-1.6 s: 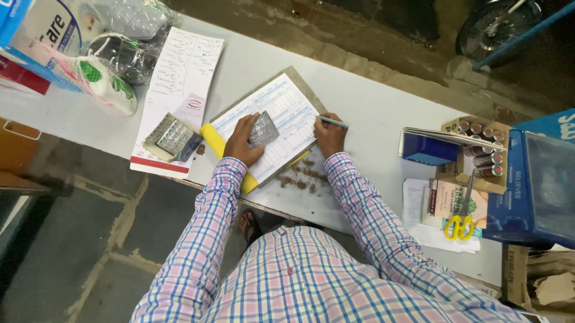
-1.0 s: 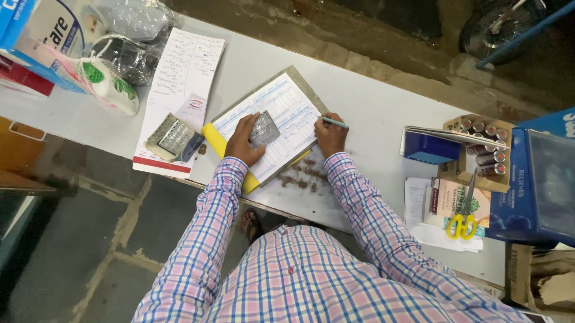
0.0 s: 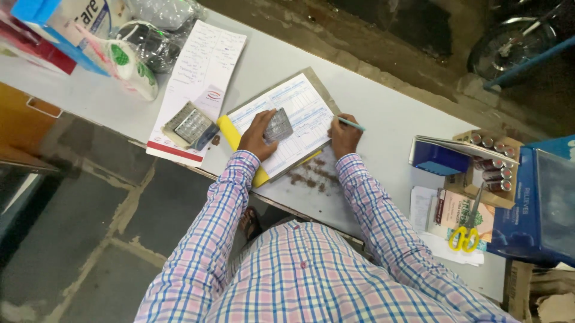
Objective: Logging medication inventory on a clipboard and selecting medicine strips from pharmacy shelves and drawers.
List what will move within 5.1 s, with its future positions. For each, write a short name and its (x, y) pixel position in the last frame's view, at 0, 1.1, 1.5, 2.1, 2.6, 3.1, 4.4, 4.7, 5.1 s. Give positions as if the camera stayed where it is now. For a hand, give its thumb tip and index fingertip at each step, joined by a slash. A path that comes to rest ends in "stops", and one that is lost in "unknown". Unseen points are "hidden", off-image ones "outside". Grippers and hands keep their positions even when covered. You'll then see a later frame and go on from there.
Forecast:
light blue pen: (350, 123) (334, 144) (316, 157) (343, 157) (267, 188) (114, 319) outside hidden hidden
silver blister strip: (278, 127) (300, 124) (279, 142) (301, 136) (211, 201) outside hidden hidden hidden
blue Shelcal medicine box: (190, 127) (190, 127) (203, 124) (237, 155) (213, 207) outside outside hidden hidden
left hand: (275, 143)/(274, 109) (222, 155)/(181, 134) (217, 147)/(183, 123) (237, 182)/(206, 149) (224, 232)/(183, 205) outside/(73, 314) outside outside unknown
right hand: (335, 118)/(337, 117) (314, 134)/(318, 126) (295, 150)/(297, 141) (317, 148)/(317, 134) (236, 192)/(229, 174) outside/(68, 320) unknown

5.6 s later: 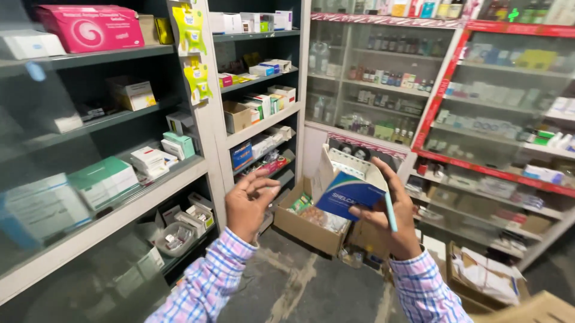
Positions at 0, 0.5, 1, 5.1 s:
light blue pen: (390, 211) (323, 96) (302, 57) hidden
blue Shelcal medicine box: (350, 186) (298, 86) (281, 52) hidden
left hand: (272, 190)/(266, 172) (245, 96)/(236, 84) (244, 57)/(235, 46) (272, 166)/(257, 160)
right hand: (351, 210)/(374, 159) (299, 98)/(314, 68) (286, 62)/(290, 36) unknown

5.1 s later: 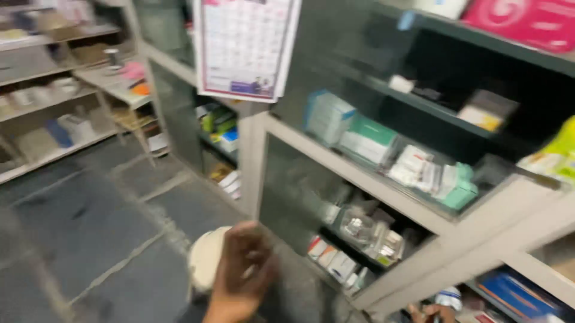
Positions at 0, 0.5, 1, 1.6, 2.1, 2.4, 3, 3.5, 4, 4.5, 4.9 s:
light blue pen: hidden hidden hidden (72, 162) outside outside outside (13, 89) (26, 98) (29, 63) (7, 70)
grey wooden drawer with compartments: hidden (33, 66) (33, 66) (33, 66) (33, 66) (33, 66) (18, 72) (23, 73) (27, 75) (10, 60) (10, 60)

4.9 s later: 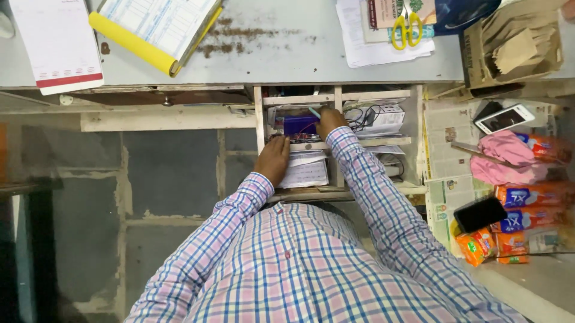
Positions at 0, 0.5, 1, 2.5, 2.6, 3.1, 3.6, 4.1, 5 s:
light blue pen: (314, 113) (314, 112) (326, 111) (317, 110) (314, 111) (296, 113) (292, 117) (308, 156) (366, 202)
purple blister strip: (300, 125) (299, 125) (299, 127) (308, 139) (307, 138) hidden hidden hidden hidden
blister strip with red and teal print: hidden hidden hidden hidden hidden hidden (286, 119) (284, 122) (224, 118)
left hand: (282, 154)/(286, 138) (280, 160)/(285, 149) (279, 145)/(283, 139) (281, 140)/(285, 134) (282, 138)/(285, 133) (284, 135)/(281, 134) (285, 136)/(283, 135) (287, 146)/(262, 108) (219, 139)/(203, 94)
right hand: (316, 124)/(321, 116) (312, 130)/(319, 114) (316, 119)/(320, 112) (304, 130)/(310, 126) (301, 125)/(307, 122) (300, 120)/(298, 112) (301, 121)/(302, 118) (313, 139)/(309, 135) (345, 198)/(352, 195)

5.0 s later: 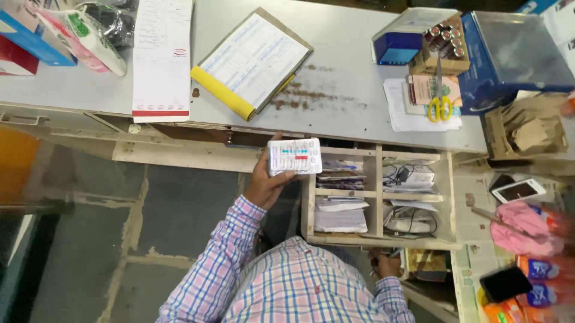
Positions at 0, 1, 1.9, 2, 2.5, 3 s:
light blue pen: (394, 254) (366, 122) (301, 45) (300, 44) (304, 19) (297, 28)
grey wooden drawer with compartments: (379, 196) (386, 138) hidden hidden hidden hidden
blister strip with red and teal print: (295, 155) (287, 99) (281, 67) (281, 70) (287, 42) (273, 74)
blister strip of white tablets: hidden hidden (278, 50) (273, 56) (212, 76) (202, 78)
left hand: (292, 172)/(280, 133) (271, 98)/(263, 92) (275, 70)/(272, 53) (275, 75)/(274, 66) (216, 85)/(212, 83) (255, 86)/(245, 74)
right hand: (372, 247)/(379, 245) (343, 122)/(346, 121) (291, 53)/(291, 49) (288, 53)/(289, 50) (291, 24)/(289, 21) (286, 35)/(282, 31)

